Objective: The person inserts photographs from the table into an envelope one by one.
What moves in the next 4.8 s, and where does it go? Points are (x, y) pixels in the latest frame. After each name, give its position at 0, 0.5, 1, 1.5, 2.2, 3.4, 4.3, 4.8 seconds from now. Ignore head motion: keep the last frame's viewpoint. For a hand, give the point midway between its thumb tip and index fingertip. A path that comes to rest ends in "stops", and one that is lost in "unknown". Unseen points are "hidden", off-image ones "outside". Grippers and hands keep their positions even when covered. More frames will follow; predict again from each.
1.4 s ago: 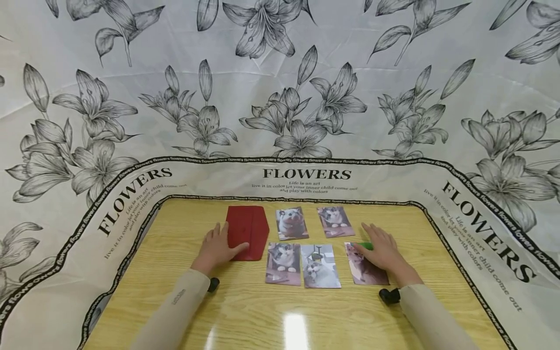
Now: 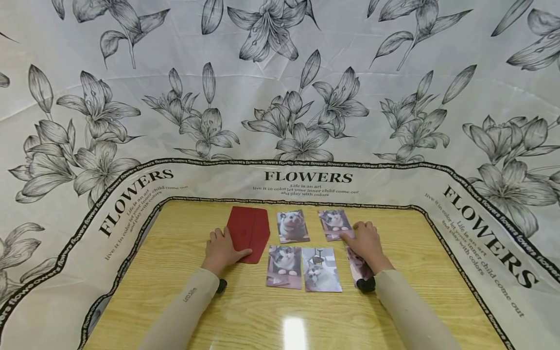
gray and white kitten photo: (335, 225) (335, 224) (334, 224) (332, 219) (299, 218) (270, 215) (264, 216) (262, 214)
right hand: (355, 230) (355, 233) (359, 228) (355, 227) (321, 227) (290, 222) (277, 225) (272, 224)

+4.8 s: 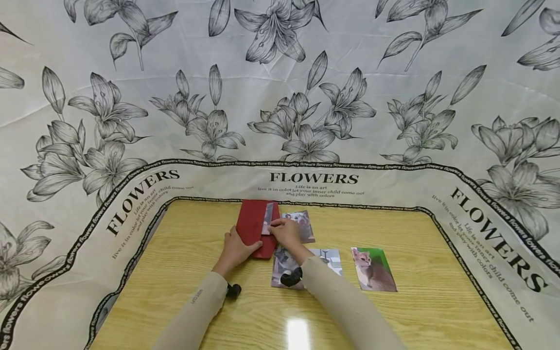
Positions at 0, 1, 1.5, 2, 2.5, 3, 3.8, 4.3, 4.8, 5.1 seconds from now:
white cat photo: (301, 223) (301, 223) (301, 223) (301, 223) (300, 228) (302, 227) (297, 229) (297, 224) (294, 216) (289, 217)
right hand: (278, 226) (283, 224) (310, 226) (317, 232) (316, 235) (316, 235) (318, 232) (320, 227) (320, 221) (313, 222)

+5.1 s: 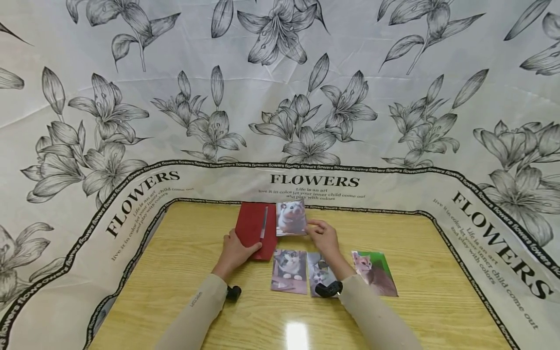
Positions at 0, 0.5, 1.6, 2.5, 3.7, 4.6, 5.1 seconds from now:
white cat photo: (291, 219) (283, 221) (274, 223) (269, 220) (265, 222) stops
right hand: (313, 224) (305, 225) (294, 228) (283, 227) (275, 228) (275, 230) (287, 232)

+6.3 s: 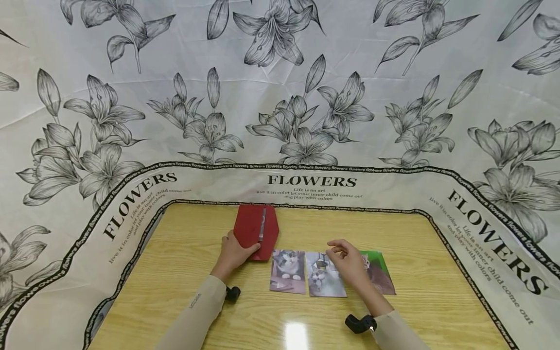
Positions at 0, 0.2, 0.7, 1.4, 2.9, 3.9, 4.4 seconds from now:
cat photo with green background: (376, 271) (376, 271) (376, 271) (376, 271) (370, 272) (358, 250) (332, 239)
right hand: (335, 246) (344, 252) (367, 262) (387, 274) (391, 274) (380, 251) (354, 237)

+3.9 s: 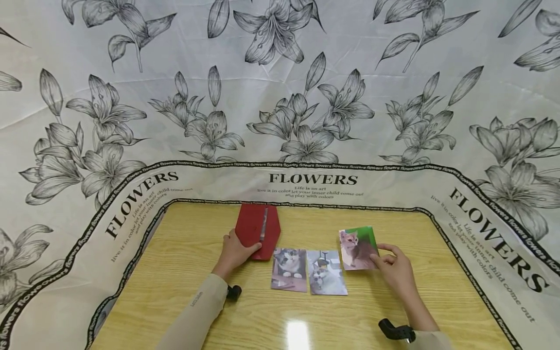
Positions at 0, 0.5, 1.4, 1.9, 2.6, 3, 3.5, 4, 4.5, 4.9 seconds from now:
cat photo with green background: (359, 248) (333, 237) (301, 222) (287, 220) (279, 221) (274, 221) (273, 221) (272, 223) stops
right hand: (382, 249) (355, 235) (323, 221) (308, 219) (300, 220) (296, 220) (293, 223) (292, 225) (288, 226) (283, 225)

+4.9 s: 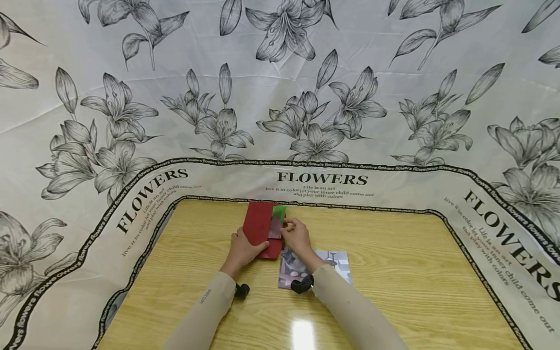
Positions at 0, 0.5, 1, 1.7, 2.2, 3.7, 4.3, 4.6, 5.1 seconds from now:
right hand: (290, 224) (287, 224) (284, 225) (282, 224) (282, 224) (315, 232) (335, 248) (344, 257) (352, 267)

